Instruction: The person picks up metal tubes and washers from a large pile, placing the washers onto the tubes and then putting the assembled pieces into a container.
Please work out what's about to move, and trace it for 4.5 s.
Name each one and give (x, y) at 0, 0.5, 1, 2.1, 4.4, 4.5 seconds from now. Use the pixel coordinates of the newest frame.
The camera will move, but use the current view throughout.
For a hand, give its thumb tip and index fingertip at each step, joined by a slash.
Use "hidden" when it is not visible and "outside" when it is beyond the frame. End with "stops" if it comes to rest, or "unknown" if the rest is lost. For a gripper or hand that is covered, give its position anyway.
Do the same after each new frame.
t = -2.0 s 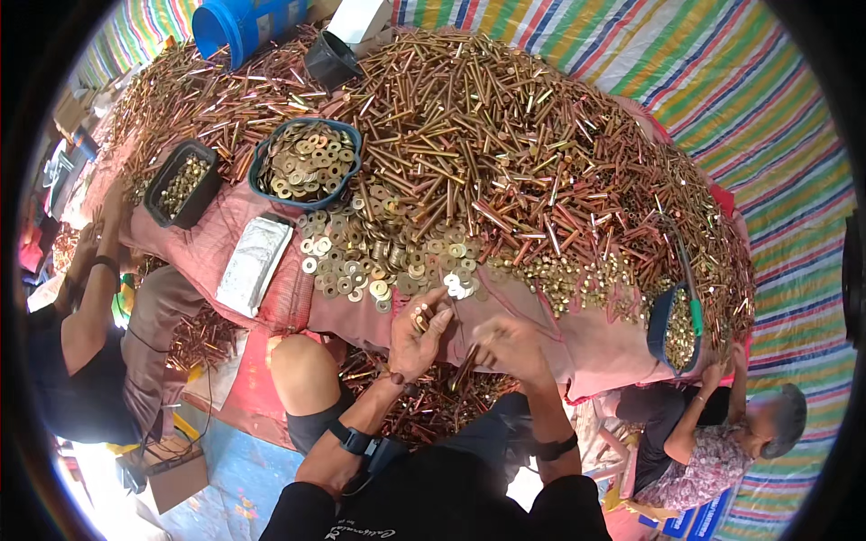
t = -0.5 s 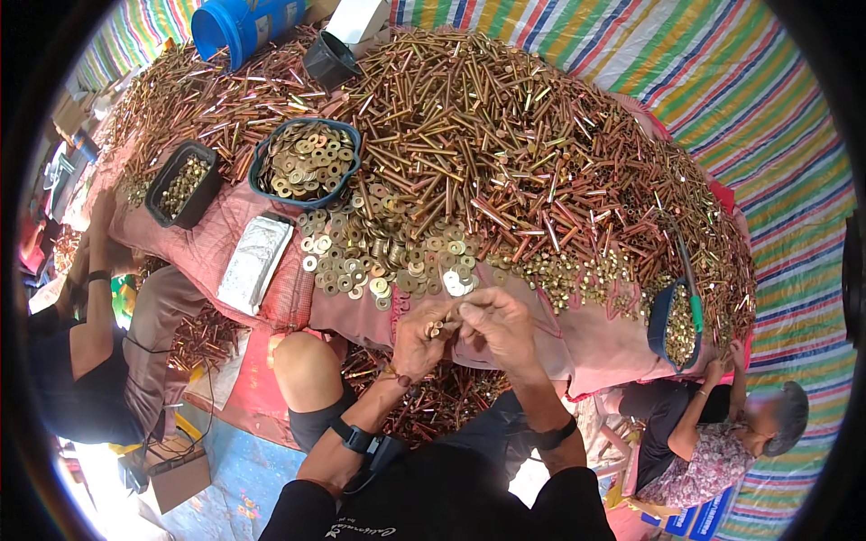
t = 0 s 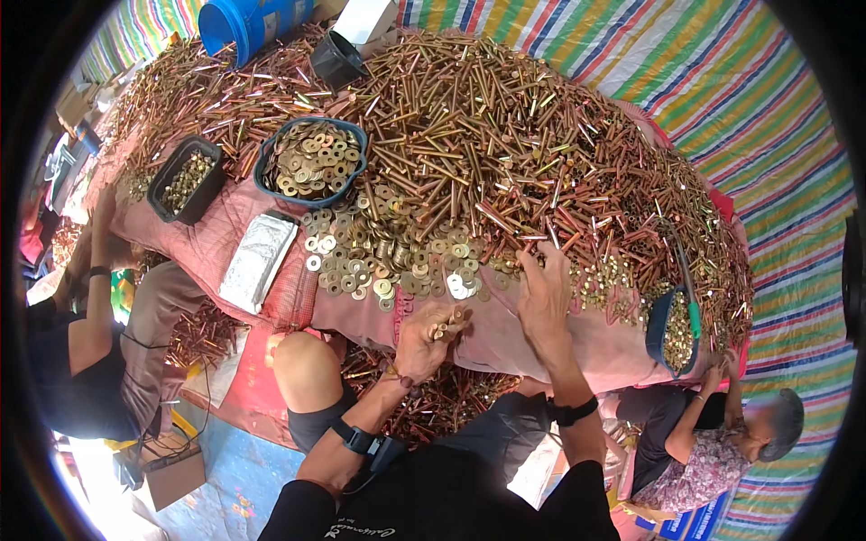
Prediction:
copper-colored metal tube: hidden (514, 296) (488, 298) hidden hidden hidden
left hand: (455, 324)/(464, 319) (457, 325)/(466, 322) (454, 329)/(467, 321) (455, 327)/(462, 309) (456, 314)/(461, 295) (457, 314)/(462, 295)
right hand: (526, 271)/(525, 255) (523, 281)/(522, 277) (472, 302)/(465, 317) (457, 314)/(458, 299) (469, 302)/(470, 291) (469, 303)/(470, 292)

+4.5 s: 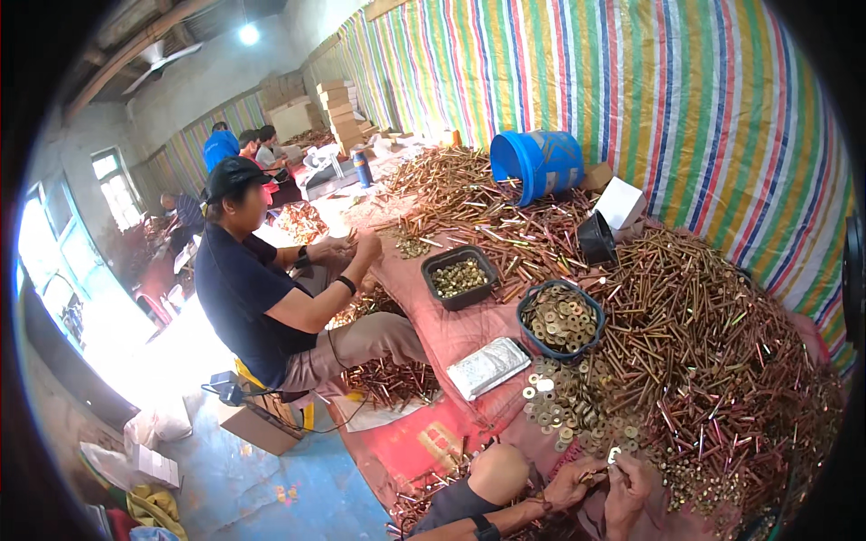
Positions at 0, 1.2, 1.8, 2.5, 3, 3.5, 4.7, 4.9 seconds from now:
bunch of metal bolts: (586, 477) (580, 478) (577, 478) (572, 473) (590, 457) (583, 465) (580, 473) (581, 472)
copper-colored metal tube: hidden hidden hidden hidden hidden hidden (678, 442) (641, 461)
brass washer: hidden hidden hidden hidden (629, 447) (625, 459) (600, 474) (604, 473)
right hand: (613, 470)/(618, 463) (606, 474)/(615, 470) (597, 477)/(610, 476) (619, 475)/(623, 480) (627, 453)/(634, 456) (629, 455)/(628, 457) (672, 444)/(676, 442) (661, 457)/(662, 458)

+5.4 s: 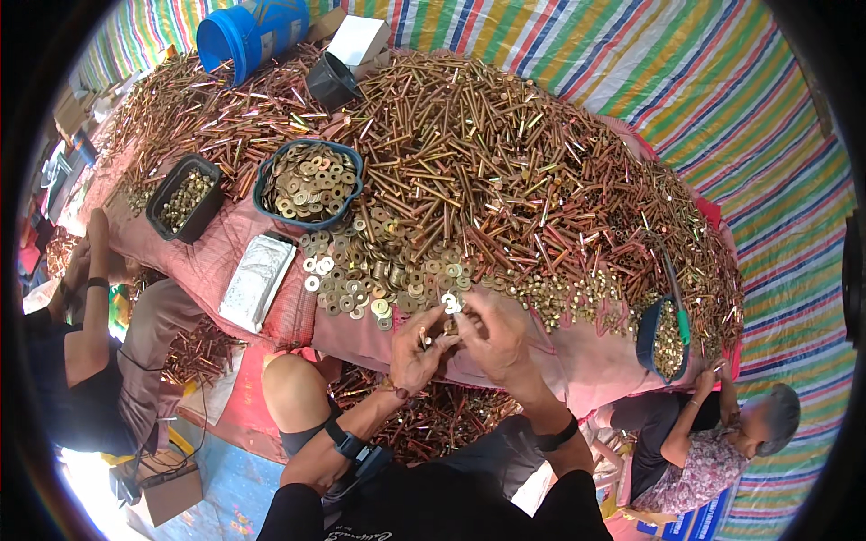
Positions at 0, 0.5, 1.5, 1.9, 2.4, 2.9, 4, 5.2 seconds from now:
right hand: (464, 316)/(470, 295) (508, 290)/(516, 286) (458, 328)/(464, 318) (463, 327)/(466, 320) (459, 330)/(459, 317) (459, 331)/(460, 318) (450, 341)/(465, 332) (466, 303)/(473, 294)

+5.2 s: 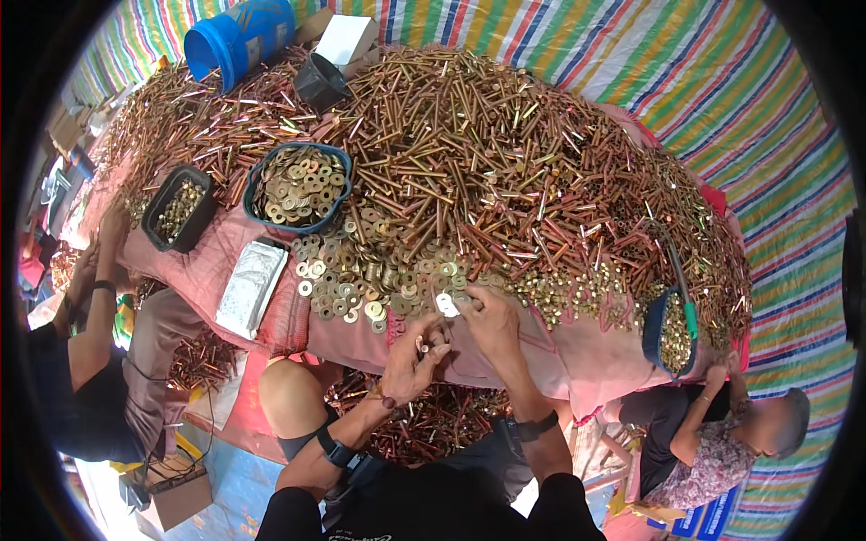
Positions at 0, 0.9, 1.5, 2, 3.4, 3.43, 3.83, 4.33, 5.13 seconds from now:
copper-colored metal tube: hidden hidden hidden (486, 279) (478, 306) (475, 306) (471, 311) (459, 321) (436, 333)
brass washer: (460, 298) (440, 332) (441, 335) (447, 327) hidden hidden hidden hidden hidden
left hand: (444, 342)/(437, 314) (432, 348)/(441, 312) (433, 347)/(438, 300) (436, 337)/(448, 309) (434, 342)/(451, 310) (436, 341)/(451, 310) (436, 343)/(456, 311) (437, 344)/(453, 312) (436, 336)/(440, 316)
right hand: (463, 302)/(470, 292) (439, 330)/(441, 326) (476, 291)/(477, 282) (492, 283)/(494, 272) (466, 321)/(492, 281) (465, 320)/(494, 279) (456, 327)/(487, 281) (456, 325)/(473, 288) (509, 297)/(512, 290)

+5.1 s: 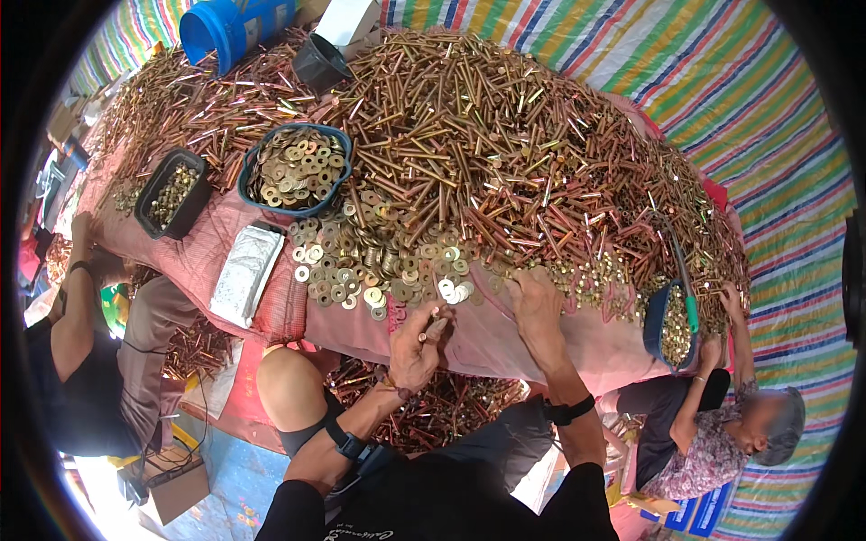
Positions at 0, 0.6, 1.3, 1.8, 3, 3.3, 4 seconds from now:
copper-colored metal tube: (438, 321) (441, 322) (444, 327) (442, 331) (461, 331) (460, 329) hidden
right hand: (512, 285)/(516, 278) (511, 296)/(514, 287) (453, 324)/(454, 306) (442, 325)/(451, 312) (442, 330)/(454, 320) (436, 332)/(454, 321) (496, 290)/(503, 289)

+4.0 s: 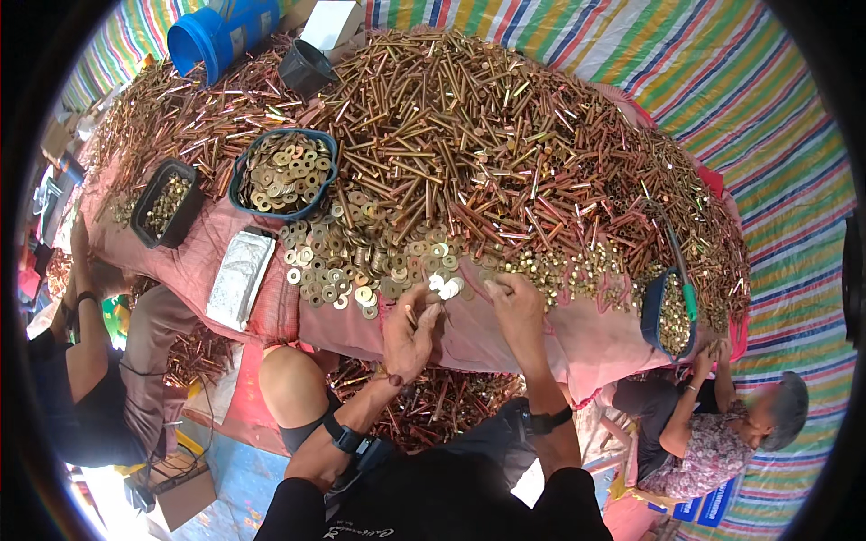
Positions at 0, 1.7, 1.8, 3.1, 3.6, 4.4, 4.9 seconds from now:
bunch of metal bolts: (413, 318) (424, 328) (425, 328) (421, 329) (421, 332) (423, 334) (420, 339)
copper-colored metal tube: hidden (461, 295) (458, 298) (432, 315) (432, 318) (434, 322) (446, 317)
small brass nut: hidden hidden hidden hidden (460, 302) (440, 310) hidden
left hand: (430, 307)/(428, 287) (435, 320)/(440, 304) (436, 321)/(439, 306) (431, 324)/(432, 310) (433, 324)/(433, 310) (434, 330)/(436, 315) (430, 332)/(432, 315)
right hand: (487, 285)/(495, 283) (488, 276)/(488, 268) (483, 279)/(483, 271) (491, 270)/(502, 269) (463, 306)/(464, 298) (436, 320)/(445, 302) (429, 327)/(443, 309)

